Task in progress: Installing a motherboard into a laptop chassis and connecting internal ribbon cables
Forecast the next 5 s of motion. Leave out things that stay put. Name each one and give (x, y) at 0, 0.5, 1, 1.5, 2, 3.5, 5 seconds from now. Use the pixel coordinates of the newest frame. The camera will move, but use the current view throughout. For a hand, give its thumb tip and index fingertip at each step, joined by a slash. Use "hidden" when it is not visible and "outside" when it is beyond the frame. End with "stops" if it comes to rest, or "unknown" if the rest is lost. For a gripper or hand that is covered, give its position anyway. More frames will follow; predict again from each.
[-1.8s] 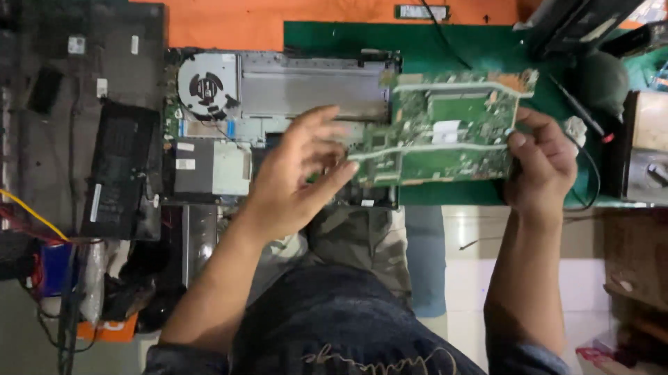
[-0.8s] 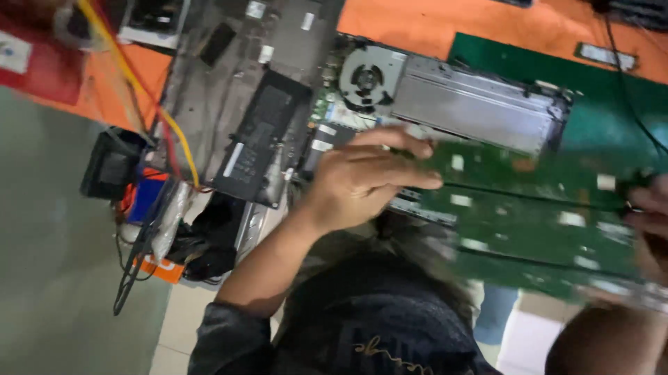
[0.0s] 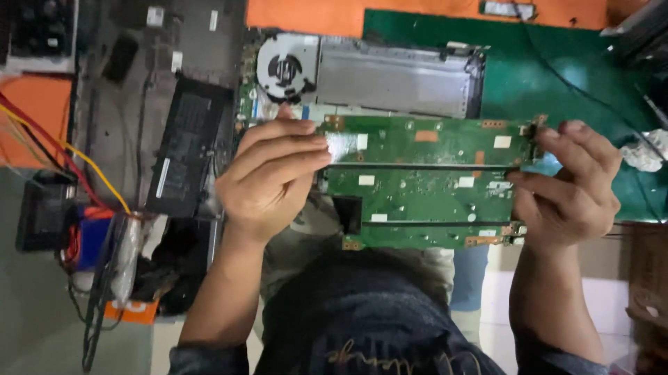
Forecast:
green laptop motherboard: (423, 182) (421, 178) (435, 162) (432, 163) (470, 132) hidden (504, 146)
left hand: (333, 153)/(329, 158) (313, 138)/(319, 149) (316, 117)/(326, 128) (309, 116)/(320, 131) (337, 146)/(317, 108) (300, 127)/(287, 70) (269, 113)/(325, 57)
right hand: (522, 170)/(520, 179) (516, 175)/(519, 176) (539, 176)/(543, 170) (537, 177)/(545, 180) (551, 162)/(556, 150) unknown

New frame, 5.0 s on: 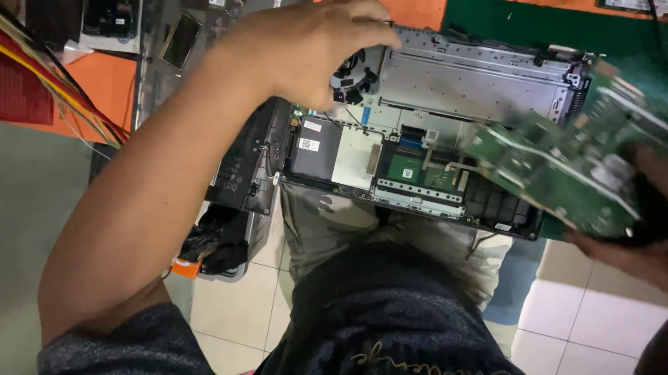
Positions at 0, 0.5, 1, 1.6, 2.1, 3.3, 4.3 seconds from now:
green laptop motherboard: (590, 158) (483, 92) (475, 93) (473, 94) (469, 94) (489, 108) (488, 104)
left hand: (323, 100)/(393, 40) (317, 99)/(391, 32) (315, 93)/(394, 35) (315, 92)/(394, 36) (315, 90)/(392, 42) (451, 147)/(532, 31) (457, 136)/(524, 30)
right hand: (568, 234)/(605, 151) (508, 160)/(507, 77) (502, 164)/(495, 78) (504, 164)/(498, 79) (496, 165)/(490, 78) unknown

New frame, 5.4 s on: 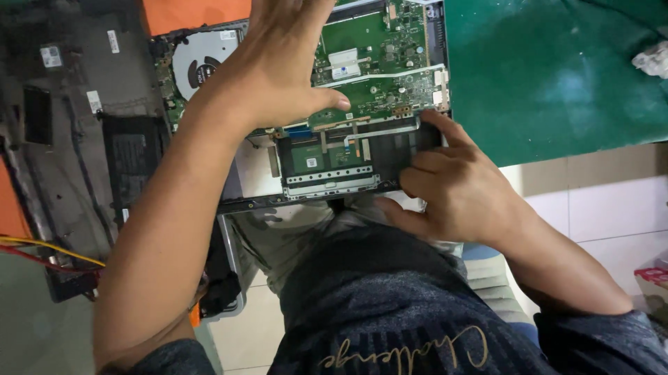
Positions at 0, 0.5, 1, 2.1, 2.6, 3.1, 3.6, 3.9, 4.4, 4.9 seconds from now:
left hand: (350, 106)/outside (349, 102)/outside (349, 99)/outside (347, 83)/outside (349, 84)/outside (350, 85)/outside (347, 87)/outside (348, 87)/outside (347, 92)/outside (348, 93)/outside
right hand: (379, 198)/(423, 197) (380, 203)/(418, 203) (372, 191)/(406, 193) (379, 185)/(415, 186) (372, 204)/(415, 201) (369, 209)/(411, 205) (440, 142)/(467, 154) (477, 89)/(486, 81) (445, 95)/(449, 75) outside

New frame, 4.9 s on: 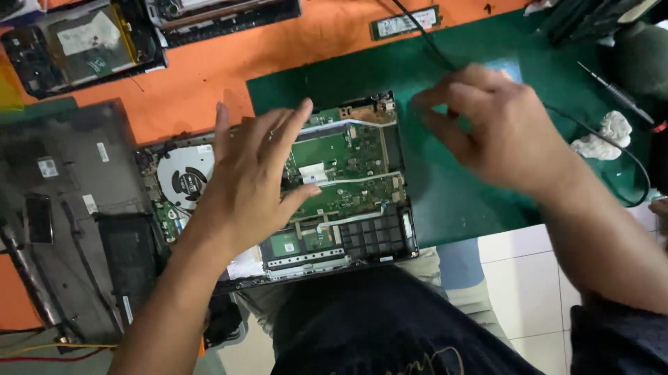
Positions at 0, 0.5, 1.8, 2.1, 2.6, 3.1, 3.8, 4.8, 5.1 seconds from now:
green laptop motherboard: (324, 175) (319, 172) (294, 190) (298, 183) (306, 168) (310, 170) stops
left hand: (316, 190)/(306, 107) (314, 191)/(300, 167) (255, 137)/(268, 99) (276, 133)/(291, 96) (272, 94)/(288, 83) (273, 104)/(289, 95) (277, 123)/(297, 103) (290, 210)/(285, 176) (290, 200)/(281, 173)
right hand: (430, 114)/(420, 104) (373, 95)/(377, 103) (368, 161)/(357, 143) (371, 151)/(360, 136) (356, 127)/(352, 114) (377, 131)/(369, 73) (388, 129)/(389, 102) (396, 178)/(396, 165) (397, 186)/(394, 169)

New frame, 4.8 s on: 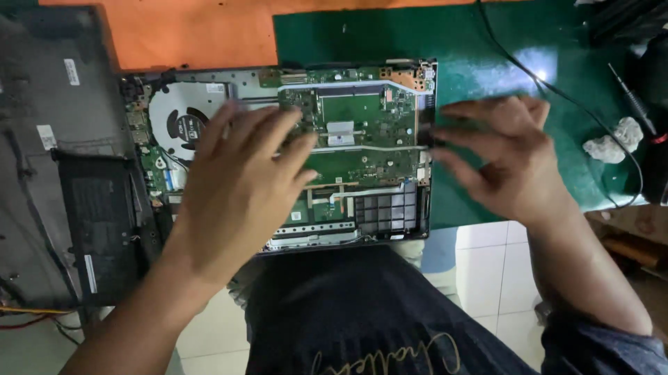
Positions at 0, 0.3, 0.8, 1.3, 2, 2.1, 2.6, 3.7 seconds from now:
left hand: (309, 173)/(310, 132) (308, 161)/(305, 128) (315, 177)/(309, 127) (314, 176)/(312, 127) (287, 156)/(297, 115) (264, 144)/(275, 106) (287, 161)/(295, 122) (390, 166)/(397, 103)
right hand: (431, 151)/(434, 137) (426, 160)/(426, 142) (427, 161)/(426, 141) (428, 158)/(427, 140) (432, 160)/(430, 140) (434, 159)/(434, 137) (437, 159)/(437, 134) (444, 107)/(434, 87)

